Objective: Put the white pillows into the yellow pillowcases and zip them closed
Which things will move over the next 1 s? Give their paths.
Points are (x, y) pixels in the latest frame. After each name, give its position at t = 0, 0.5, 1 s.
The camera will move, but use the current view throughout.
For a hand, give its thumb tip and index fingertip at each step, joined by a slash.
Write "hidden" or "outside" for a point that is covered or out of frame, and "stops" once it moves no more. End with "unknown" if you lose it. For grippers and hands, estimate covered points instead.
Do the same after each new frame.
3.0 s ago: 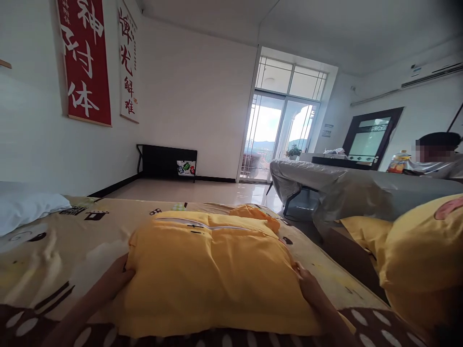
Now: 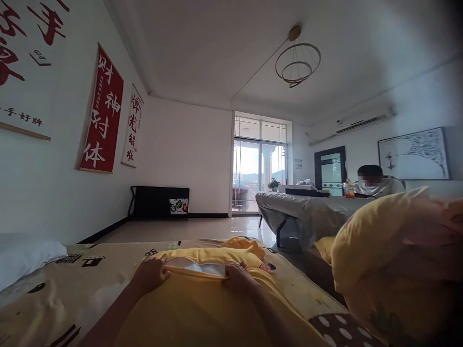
pillow in yellow zippered pillowcase: (203, 301) (202, 287) (196, 296)
left hand: (166, 272)/(166, 267) (161, 273)/(159, 272) (156, 245)/(155, 250)
right hand: (226, 281)/(228, 280) (230, 266)/(228, 260) (233, 242)/(233, 247)

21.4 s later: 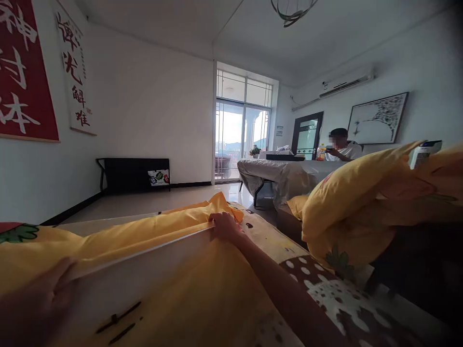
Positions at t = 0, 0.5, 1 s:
pillow in yellow zippered pillowcase: (145, 284) (150, 282) (149, 270)
right hand: (215, 230)/(210, 225) (201, 237)/(198, 237) (207, 243)/(203, 241)

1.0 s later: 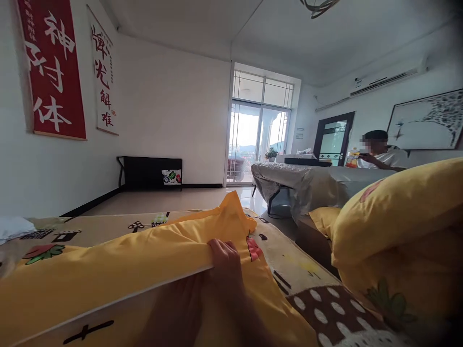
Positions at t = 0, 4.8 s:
pillow in yellow zippered pillowcase: (141, 284) (163, 270)
right hand: (212, 258)/(207, 255) (227, 238)/(220, 228)

